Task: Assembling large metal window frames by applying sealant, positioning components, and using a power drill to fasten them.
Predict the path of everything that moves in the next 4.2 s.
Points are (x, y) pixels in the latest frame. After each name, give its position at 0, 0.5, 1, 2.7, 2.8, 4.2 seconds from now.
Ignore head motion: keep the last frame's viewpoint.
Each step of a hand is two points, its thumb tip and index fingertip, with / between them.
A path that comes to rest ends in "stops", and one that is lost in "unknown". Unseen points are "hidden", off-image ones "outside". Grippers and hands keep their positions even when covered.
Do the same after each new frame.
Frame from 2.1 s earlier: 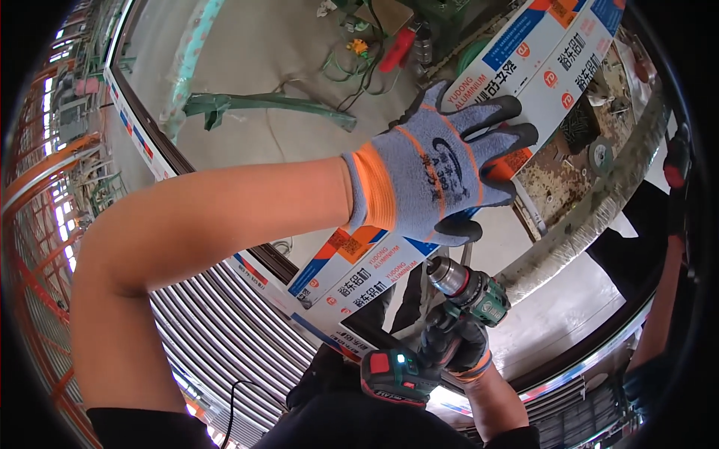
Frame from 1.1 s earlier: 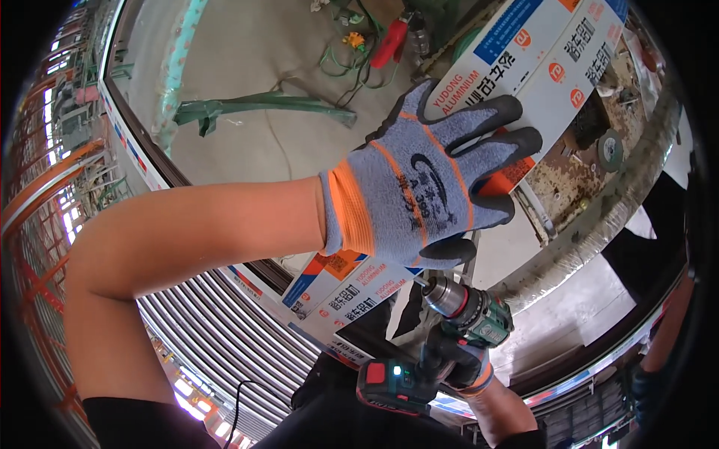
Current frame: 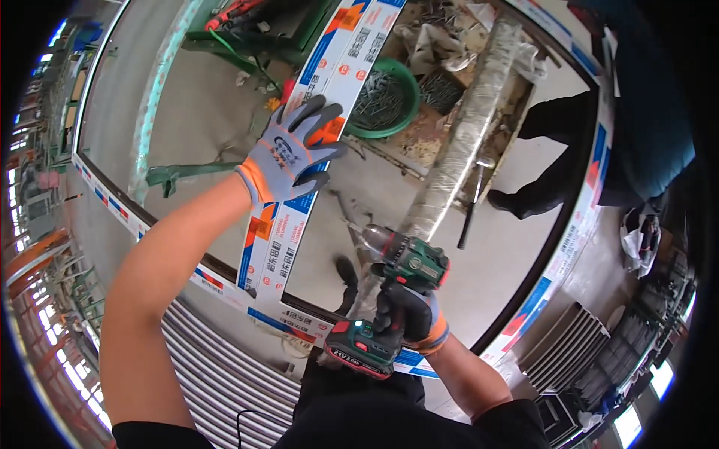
green cordless drill: (395, 286) (504, 218) (432, 157) hidden hidden (371, 156)
left hand: (316, 176)/(338, 151) (331, 173)/(347, 149) (317, 167)/(341, 145) (178, 303)/(177, 298) (170, 298)/(169, 292) (131, 184)/(134, 180)
right hand: (394, 292)/(379, 276) (489, 211)/(495, 213) (458, 161)/(444, 152) (357, 274)/(366, 270) (350, 267)/(360, 261) (293, 233)/(333, 235)

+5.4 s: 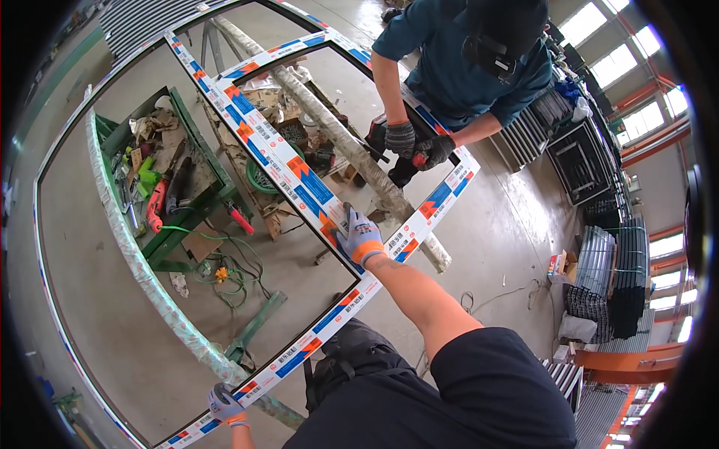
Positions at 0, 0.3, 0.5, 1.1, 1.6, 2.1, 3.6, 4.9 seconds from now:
large aluminum window frame: (264, 137) (264, 137) (264, 137) (264, 137) (264, 137) (264, 137) (264, 137) (226, 134)
left hand: (221, 390)/(221, 387) (221, 390)/(220, 387) (221, 390)/(221, 387) (221, 390)/(221, 387) (222, 391)/(222, 389) (220, 389)/(217, 387) (297, 374)/(291, 373) (257, 370)/(254, 350)
right hand: (338, 233)/(352, 208) (337, 233)/(351, 206) (338, 233)/(352, 206) (338, 233)/(350, 205) (337, 232)/(350, 205) (335, 231)/(348, 206) (330, 319)/(326, 302) (331, 321)/(323, 305)

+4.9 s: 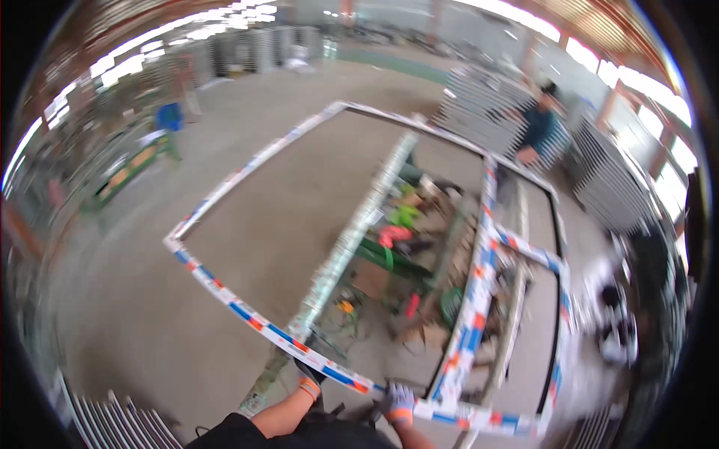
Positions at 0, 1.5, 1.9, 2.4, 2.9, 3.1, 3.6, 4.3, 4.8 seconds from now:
large aluminum window frame: (481, 264) (487, 285) (497, 299) (513, 256) (556, 237) (523, 250) (474, 276) (467, 280) (462, 287)
left hand: (296, 352)/(312, 348) (282, 403)/(269, 387) (297, 412)/(255, 428) unknown
right hand: (377, 399)/(388, 390) (358, 438)/(378, 419) outside/(396, 427) unknown

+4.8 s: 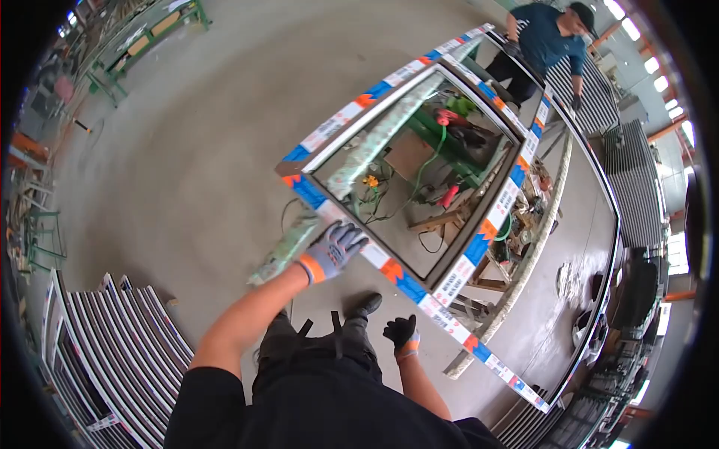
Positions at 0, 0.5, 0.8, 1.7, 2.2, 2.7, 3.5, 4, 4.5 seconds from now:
large aluminum window frame: (511, 185) (499, 213) (498, 216) (509, 212) stops
black corded drill: (470, 137) (470, 137) (470, 137) (470, 137) (470, 137) (466, 134) (446, 79) (345, 52) (290, 77)
left hand: (346, 264)/(359, 241) (184, 302)/(180, 289) (175, 249)/(173, 239) (213, 114)/(210, 116) (382, 79)/(392, 80) (398, 113)/(403, 116) (415, 90)/(419, 95) (366, 42)/(351, 65) (291, 68)/(302, 84)
right hand: (415, 316)/(396, 318) (336, 232)/(343, 231) (335, 193)/(342, 192) (346, 139)/(356, 160) (420, 133)/(429, 144) (455, 146)/(461, 149) (407, 82)/(425, 90) (327, 37)/(327, 54) (275, 50)/(283, 77)

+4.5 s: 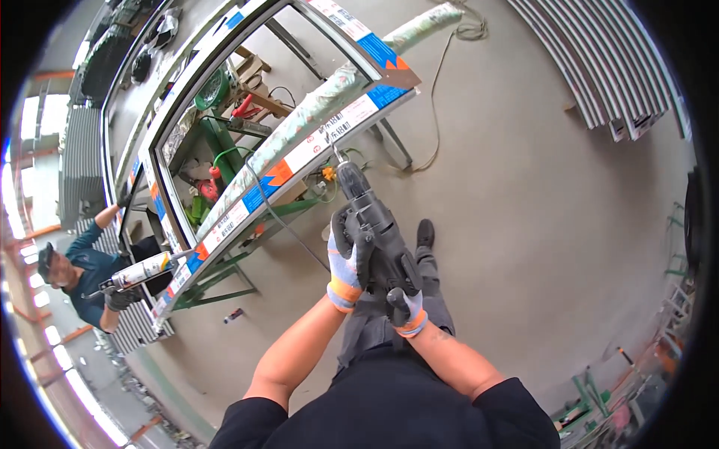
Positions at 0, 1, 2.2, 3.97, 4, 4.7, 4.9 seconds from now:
black corded drill: (380, 230) (383, 216) (378, 204) stops
left hand: (372, 232)/(361, 208) (296, 124)/(293, 127) (299, 134)/(295, 131) (300, 134)/(300, 139) stops
right hand: (394, 295)/(393, 249) (392, 249)/(401, 216) (384, 236)/(396, 208) (377, 232)/(396, 199) stops

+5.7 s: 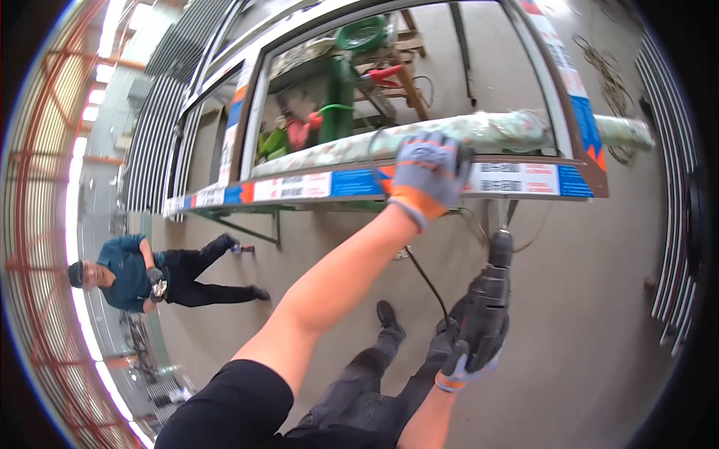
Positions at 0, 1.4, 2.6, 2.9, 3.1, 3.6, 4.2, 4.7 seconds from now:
black corded drill: (486, 305) (313, 278) (310, 268) (309, 270) (306, 269) (300, 270) stops
left hand: (468, 157)/(453, 151) (298, 270)/(297, 259) (300, 197)/(297, 179) (278, 239)/(277, 221) (276, 208)/(272, 171) (278, 191)/(280, 174) (282, 199)/(279, 173) (281, 199)/(280, 174)
right hand: (461, 341)/(495, 322) (300, 305)/(315, 288) (294, 297)/(311, 281) (294, 298)/(316, 281) (293, 298)/(314, 280) (289, 296)/(305, 278) (286, 292)/(300, 286) (287, 292)/(302, 284)

